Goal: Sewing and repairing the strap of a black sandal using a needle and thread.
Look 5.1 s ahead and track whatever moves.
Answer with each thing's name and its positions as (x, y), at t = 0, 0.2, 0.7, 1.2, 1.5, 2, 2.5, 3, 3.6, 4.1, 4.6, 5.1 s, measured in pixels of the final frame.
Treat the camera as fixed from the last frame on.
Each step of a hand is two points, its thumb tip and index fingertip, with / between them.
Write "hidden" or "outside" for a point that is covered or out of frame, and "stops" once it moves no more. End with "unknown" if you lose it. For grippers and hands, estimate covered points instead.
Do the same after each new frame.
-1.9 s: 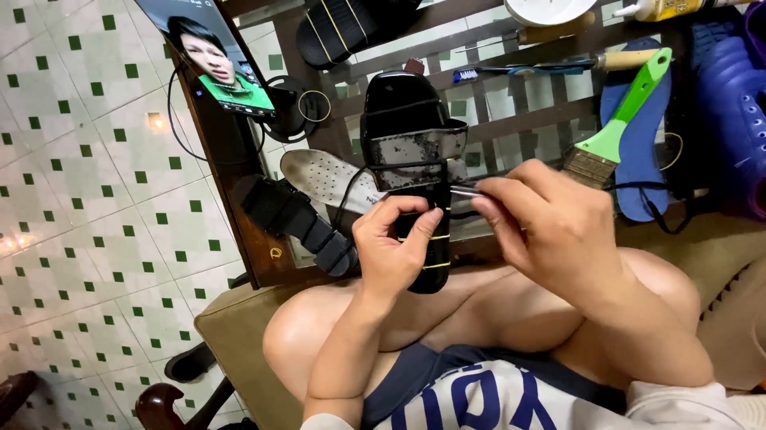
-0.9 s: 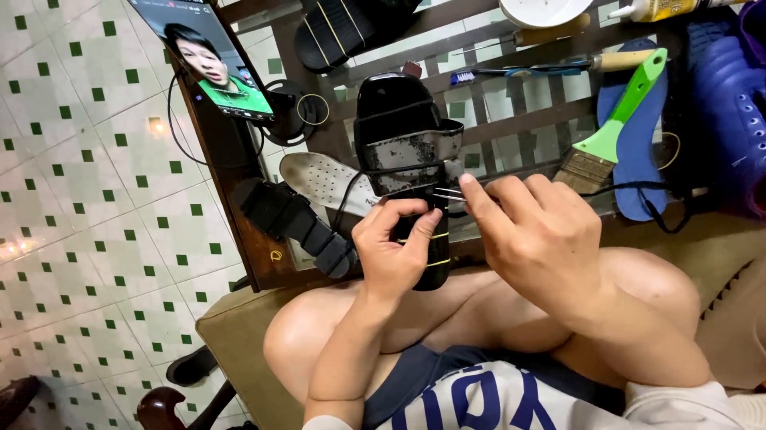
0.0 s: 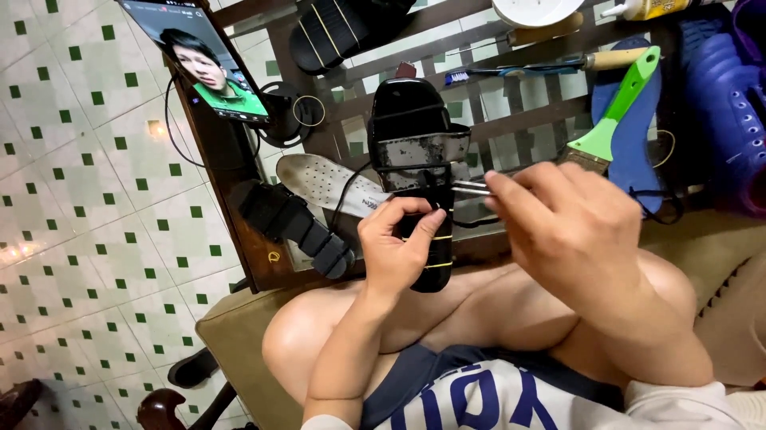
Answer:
black sandal with worn grey strap: (415, 168) (412, 167) (417, 169) (428, 170) (427, 172) (432, 173) stops
metal tweezers: (475, 188) (459, 195) (471, 195) (467, 190) (468, 182) (464, 187) (465, 186) (480, 187) (473, 187) (470, 186) (502, 151) (587, 108)
black shoelace: (474, 222) (463, 221) (470, 225) (472, 230) (477, 230) (445, 172) (454, 168) (439, 168) (437, 171) (435, 176) (476, 162) (483, 154)
left hand: (437, 210)/(430, 210) (436, 209)/(429, 210) (438, 211)/(432, 212) (441, 215)/(432, 215) (444, 215)/(435, 215) (447, 217)/(440, 219) (452, 217)/(444, 220) (448, 220)/(439, 220) (450, 217)/(443, 220) (450, 217)/(444, 220) (454, 215)/(448, 218) (450, 217)/(442, 217)
right hand: (487, 183)/(492, 180) (476, 192)/(479, 189) (497, 199)/(492, 194) (484, 196)/(489, 192) (484, 185)/(488, 175) (507, 182)/(481, 181) (494, 183)/(491, 182) (539, 184)/(526, 212) (496, 183)/(517, 214) (538, 189)/(519, 212) (579, 162)/(548, 173) (626, 127)/(617, 140)

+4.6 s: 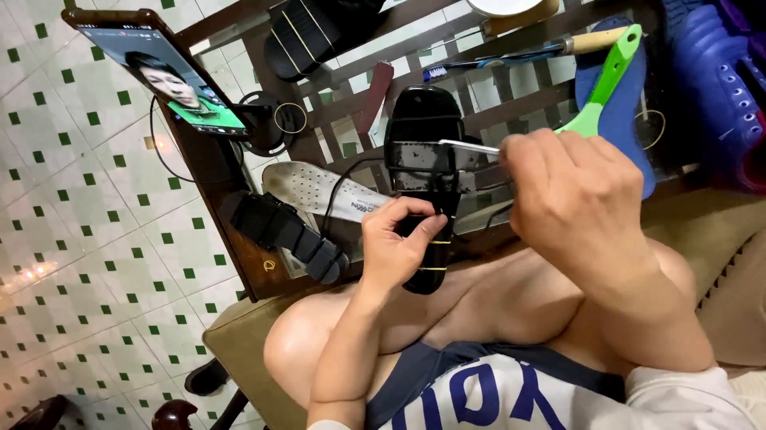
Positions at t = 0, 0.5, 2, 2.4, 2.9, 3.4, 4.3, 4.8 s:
black sandal with worn grey strap: (424, 176) (419, 175) (406, 170) (397, 168) (393, 170) (394, 169) (405, 172) (403, 170)
metal tweezers: (476, 148) (564, 97) (587, 75) (478, 179) (447, 192) (444, 191) (479, 178) (501, 169)
black shoelace: (451, 161) (463, 151) (468, 132) (437, 164) (427, 169) (426, 171) (492, 136) (473, 135)
left hand: (441, 214)/(434, 217) (436, 215)/(428, 217) (426, 211)/(420, 209) (418, 209)/(411, 206) (415, 210)/(408, 207) (416, 210)/(409, 207) (424, 213)/(418, 211) (423, 211)/(416, 209)
right hand: (555, 154)/(525, 167) (604, 113)/(596, 127) (614, 97)/(624, 104) (510, 184)/(513, 183) (466, 194)/(476, 194) (466, 195)/(472, 191) (712, 38)/(699, 42) (503, 184)/(491, 159)

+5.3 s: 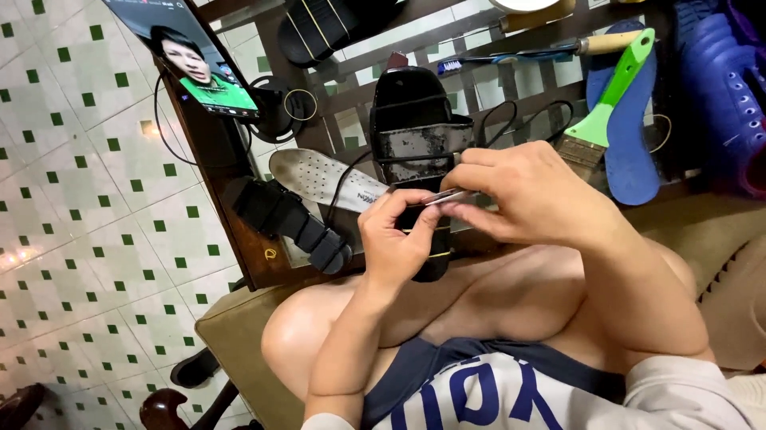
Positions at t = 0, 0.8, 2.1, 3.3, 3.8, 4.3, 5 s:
black sandal with worn grey strap: (418, 161) (387, 150) (384, 150) (373, 148) (410, 159) (422, 161) (389, 152)
metal tweezers: (446, 196) (430, 219) (486, 175) (430, 220) (458, 172) (459, 181) (484, 226)
black shoelace: (497, 119) (484, 127) (470, 131) (475, 135) (518, 118) (503, 128) (456, 181)
left hand: (434, 203)/(432, 200) (410, 194)/(406, 178) (401, 192)/(401, 173) (407, 190)/(401, 169) (413, 198)/(406, 176) (437, 203)/(435, 185) (407, 199)/(412, 193)
right hand: (450, 208)/(459, 193) (440, 204)/(437, 204) (450, 176)/(438, 160) (432, 210)/(431, 206) (463, 155)/(458, 158) (449, 173)/(447, 179) (451, 227)/(447, 222)

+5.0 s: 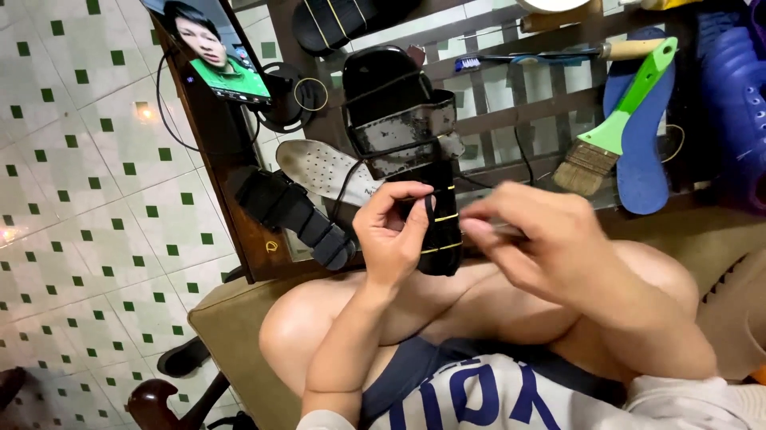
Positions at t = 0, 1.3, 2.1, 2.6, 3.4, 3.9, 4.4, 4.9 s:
black sandal with worn grey strap: (407, 148) (394, 147) (388, 148) (399, 149) (409, 150) (410, 157) (419, 153) (418, 156)
metal tweezers: (505, 229) (477, 205) (491, 213) (456, 218) (456, 235) (473, 237) (471, 232) (475, 241)
black shoelace: (479, 182) (519, 155) (469, 177) (516, 140) (513, 141) (511, 147) stops
left hand: (423, 197)/(428, 191) (412, 198)/(413, 172) (423, 205)/(406, 181) (431, 203)/(417, 179) (432, 205)/(424, 181) (438, 204)/(424, 201) (440, 218)/(431, 197) (430, 202)/(427, 203)
right hand: (471, 228)/(467, 223) (446, 209)/(444, 224) (460, 223)/(457, 231) (459, 190)/(444, 187) (449, 201)/(448, 201) (451, 206)/(453, 205) (451, 204)/(447, 200) (450, 210)/(447, 209)

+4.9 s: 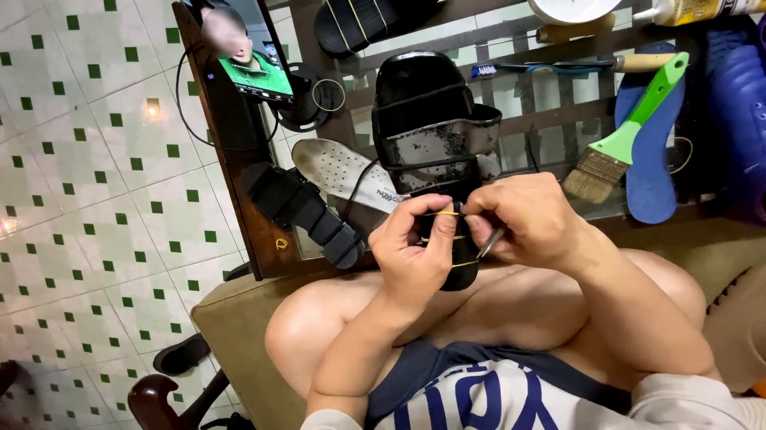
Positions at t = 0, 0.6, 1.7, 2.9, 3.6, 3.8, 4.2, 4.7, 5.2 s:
black sandal with worn grey strap: (437, 158) (416, 149) (428, 153) (432, 153) (438, 153) stops
metal tweezers: (490, 242) hidden (465, 187) (472, 191) (482, 189) (479, 190) (470, 190) (486, 172) (475, 188)
black shoelace: (533, 155) (480, 179) (539, 147) (540, 143) (543, 141) (544, 141) (543, 145) (463, 170) (463, 176)
left hand: (447, 203)/(444, 204) (432, 188)/(430, 191) (439, 189)/(440, 191) (448, 199)/(445, 196) stops
right hand: (466, 212)/(463, 211) (510, 184)/(499, 194) (485, 187)/(477, 190) (486, 188)/(491, 185) (495, 187)/(502, 187) (491, 187)/(504, 191) (484, 185)/(502, 200) (490, 170)/(509, 176) (486, 190)/(503, 197)

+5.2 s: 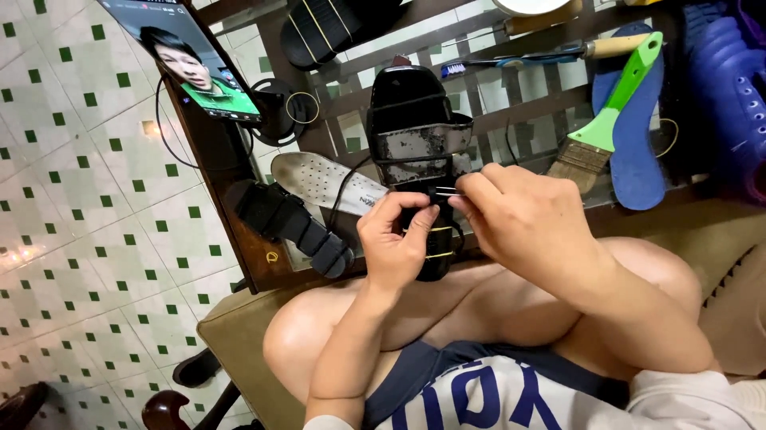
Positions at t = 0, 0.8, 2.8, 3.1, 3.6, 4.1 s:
black sandal with worn grey strap: (416, 160) (422, 162) (399, 158) (400, 158) (417, 160) (420, 159)
metal tweezers: (448, 191) (464, 176) hidden (481, 200) (451, 200) (447, 200)
black shoelace: (433, 182) (441, 166) (534, 144) (570, 133) (548, 136) (536, 140)
left hand: (429, 204)/(427, 204) (434, 204)/(431, 202) (416, 196)/(417, 195) (417, 198)/(419, 199) (429, 206)/(422, 200) (425, 212)/(408, 201)
right hand: (459, 192)/(477, 198) (470, 174)/(489, 179) (655, 119)/(647, 108) (456, 189)/(447, 174) (457, 199)/(453, 196) (446, 204)/(454, 196)

